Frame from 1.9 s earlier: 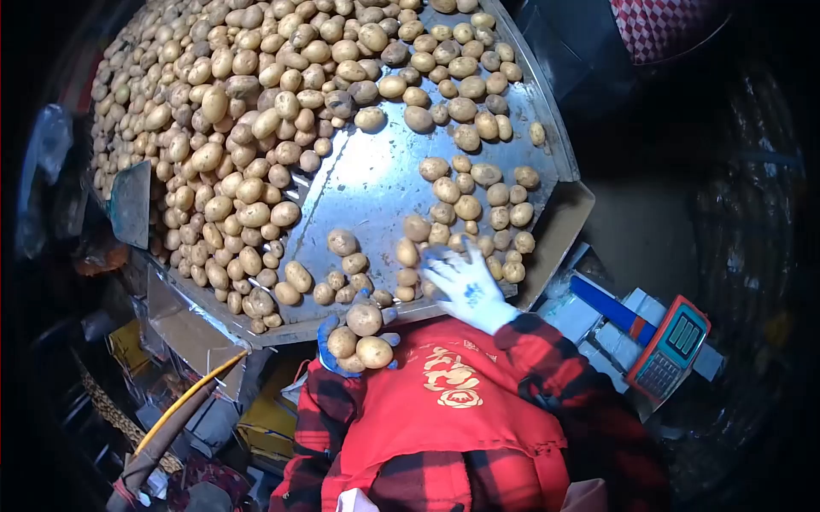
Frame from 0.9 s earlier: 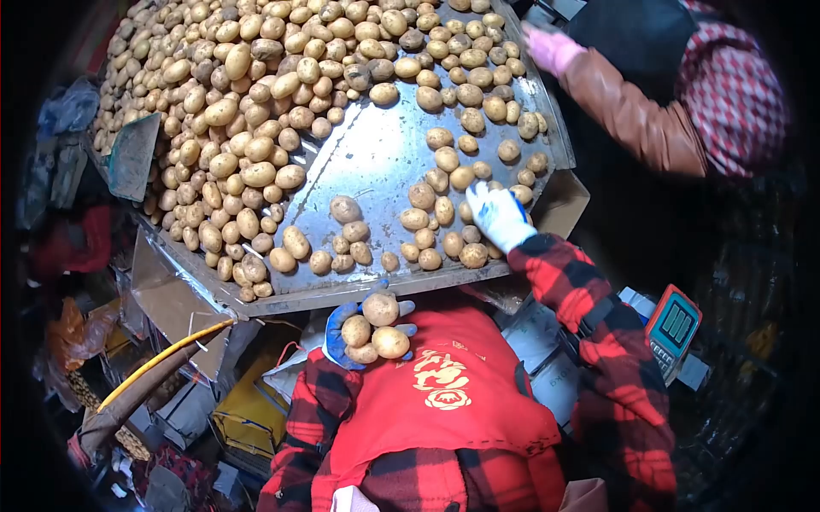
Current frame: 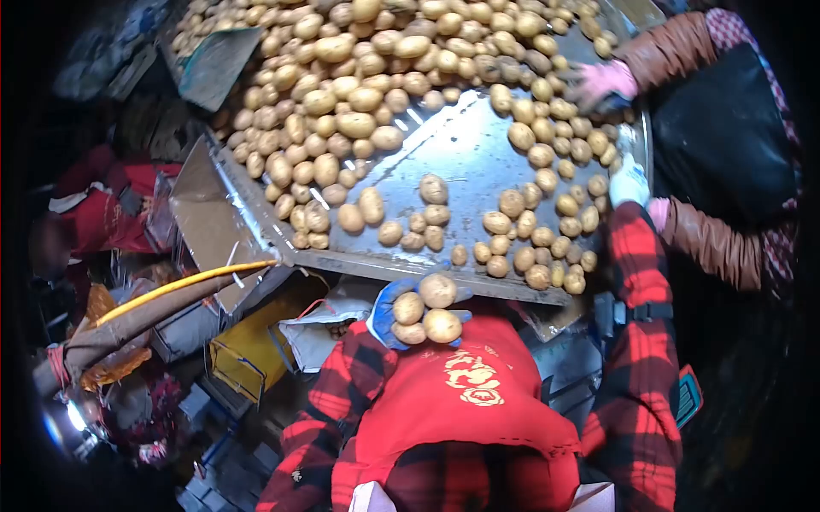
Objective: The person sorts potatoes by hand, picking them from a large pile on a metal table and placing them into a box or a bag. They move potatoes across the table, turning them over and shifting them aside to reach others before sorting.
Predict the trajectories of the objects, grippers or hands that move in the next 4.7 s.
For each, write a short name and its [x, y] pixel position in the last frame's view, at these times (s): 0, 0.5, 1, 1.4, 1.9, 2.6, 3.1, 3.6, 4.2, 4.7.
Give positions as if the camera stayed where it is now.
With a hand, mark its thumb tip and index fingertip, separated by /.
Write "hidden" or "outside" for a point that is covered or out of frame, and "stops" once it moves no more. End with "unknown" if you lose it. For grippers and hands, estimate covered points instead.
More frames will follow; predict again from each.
handful of round potatoes: [427, 311] [322, 352] hidden hidden hidden hidden hidden hidden hidden hidden
handful of small potatoes: hidden hidden hidden [370, 303] [371, 282] [420, 315] [409, 297] [368, 297] [386, 292] [395, 287]
left hand: [408, 280]/[447, 271] [308, 337]/[325, 314] [207, 291]/[221, 277] [371, 287]/[385, 273] [377, 256]/[393, 243] [435, 298]/[453, 284] [417, 271]/[435, 275] [368, 269]/[391, 278] [390, 266]/[410, 274] [400, 261]/[422, 271]
right hand: [620, 166]/[622, 160] [514, 258]/[509, 231] [278, 320]/[276, 307] [402, 292]/[399, 253] [491, 262]/[497, 228] [514, 236]/[510, 230] [452, 255]/[446, 225] [455, 182]/[452, 161] [501, 104]/[503, 99] [572, 176]/[584, 148]

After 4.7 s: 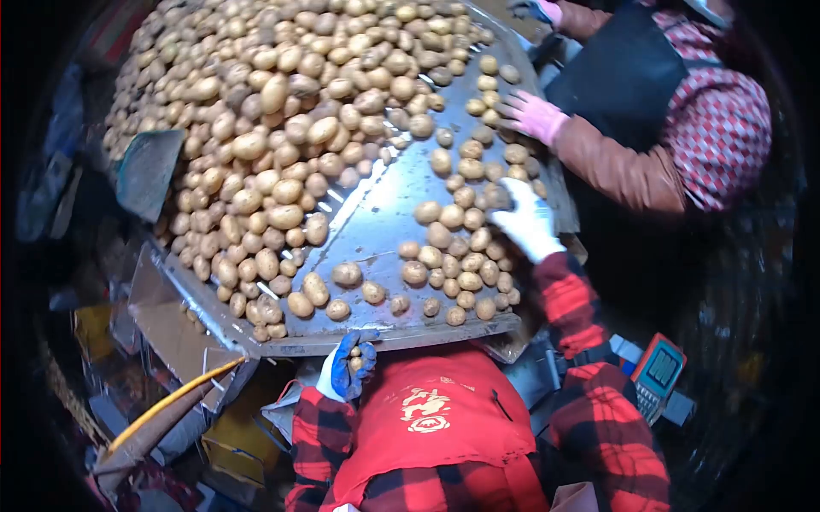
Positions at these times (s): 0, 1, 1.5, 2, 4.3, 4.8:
round brown potato: hidden [348, 273] [348, 273] [413, 276] [251, 422] hidden
left hand: [352, 335]/[374, 338] [320, 410]/[316, 403] [348, 345]/[339, 325] [404, 262]/[410, 257] [219, 399]/[234, 383] [243, 394]/[241, 383]
right hand: [489, 217]/[495, 187] [294, 402]/[280, 386] [488, 298]/[489, 264] [419, 275]/[419, 252] [378, 315]/[364, 291] [396, 250]/[383, 218]

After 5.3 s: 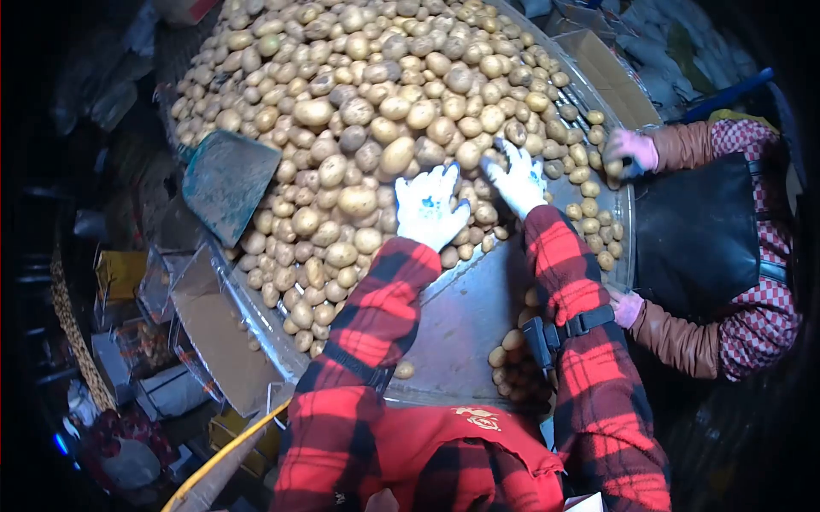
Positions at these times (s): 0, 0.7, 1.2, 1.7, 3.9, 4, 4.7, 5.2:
left hand: [465, 202]/[453, 168] [456, 306]/[466, 277] [408, 344]/[401, 314] [471, 390]/[478, 376] [246, 377]/[241, 362] [235, 387]/[246, 379] [449, 380]/[466, 377] [442, 394]/[453, 385]
right hand: [480, 164]/[499, 142] [482, 302]/[497, 269] [455, 378]/[458, 344] [522, 289]/[523, 266] [320, 410]/[304, 387] [413, 414]/[402, 397] [488, 379]/[489, 361] [475, 353]/[474, 348]

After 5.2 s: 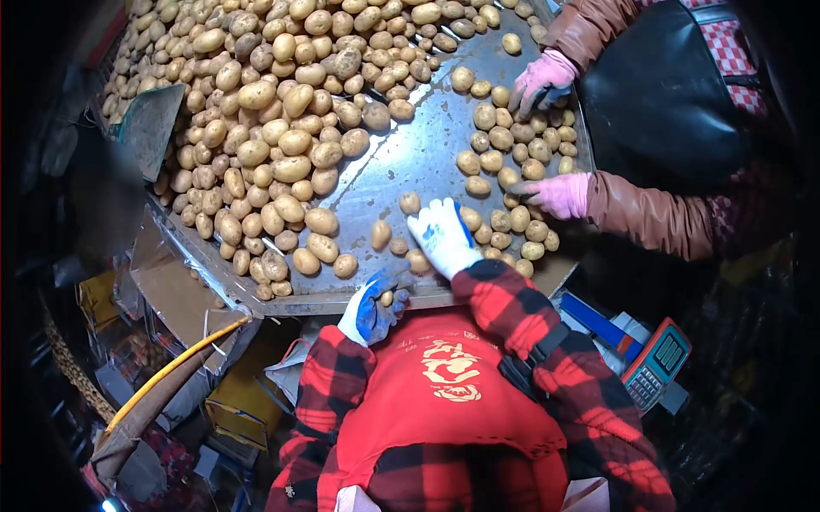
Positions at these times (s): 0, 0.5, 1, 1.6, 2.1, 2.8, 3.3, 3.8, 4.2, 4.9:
handful of small potatoes: [386, 297] [376, 278] [335, 279] [351, 280] [344, 279] [373, 152] [365, 170] [361, 209] [365, 184] [376, 177]
left hand: [391, 281]/[405, 270] [370, 262]/[385, 255] [319, 258]/[335, 260] [346, 255]/[359, 268] [338, 257]/[354, 261] [352, 137]/[368, 131] [352, 150]/[372, 132] [360, 199]/[371, 184] [345, 175]/[365, 157] [379, 169]/[394, 153]
right hand: [424, 230]/[421, 226] [453, 278]/[436, 269] [396, 250]/[379, 236] [407, 195]/[402, 159] [444, 87]/[444, 70] [406, 61]/[401, 45] [382, 123]/[369, 95] [409, 80]/[401, 75] [395, 127]/[381, 112] [405, 81]/[393, 65]

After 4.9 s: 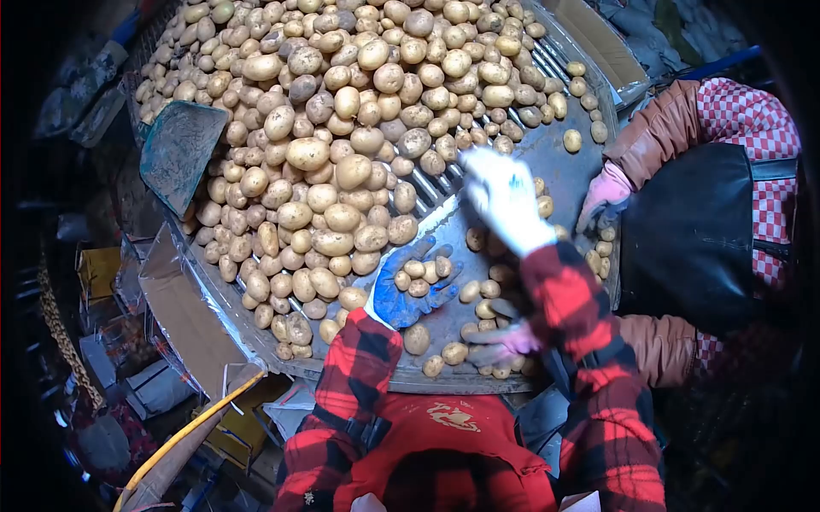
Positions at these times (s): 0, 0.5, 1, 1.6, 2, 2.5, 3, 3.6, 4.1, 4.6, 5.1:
handful of small potatoes: [422, 275] [403, 305] [416, 324] [397, 401] [318, 450] hidden hidden hidden hidden hidden hidden
left hand: [427, 270]/[442, 252] [393, 295]/[415, 281] [420, 323]/[429, 303] [381, 386]/[406, 382] [325, 449]/[323, 435] [318, 408]/[319, 395] [359, 345]/[359, 331] [320, 300]/[303, 279] [320, 214]/[287, 195] [364, 213]/[326, 183] [423, 278]/[425, 244]
right hand: [471, 182]/[462, 160] [487, 151]/[484, 129] [464, 147]/[454, 126] [455, 260]/[451, 233] [321, 458]/[313, 443] [383, 381]/[375, 367] [433, 378]/[432, 365] [409, 282]/[401, 247] [337, 207]/[336, 183] [417, 203]/[432, 170] [441, 298]/[462, 265]

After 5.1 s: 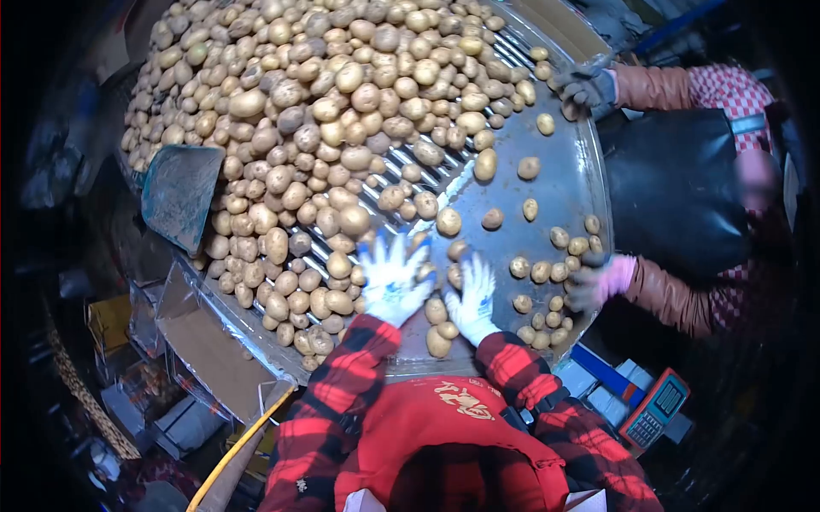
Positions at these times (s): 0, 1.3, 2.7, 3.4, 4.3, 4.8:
handful of large potatoes: hidden [374, 342] [327, 469] [261, 468] hidden hidden
left hand: [428, 274]/[424, 243] [359, 314]/[373, 297] [312, 445]/[308, 432] [259, 455]/[264, 455] [379, 374]/[399, 362] [376, 384]/[396, 356]
right hand: [447, 290]/[462, 256] [391, 253]/[370, 225] [319, 479]/[290, 468] [359, 472]/[339, 465] [413, 362]/[406, 336] [381, 331]/[374, 305]

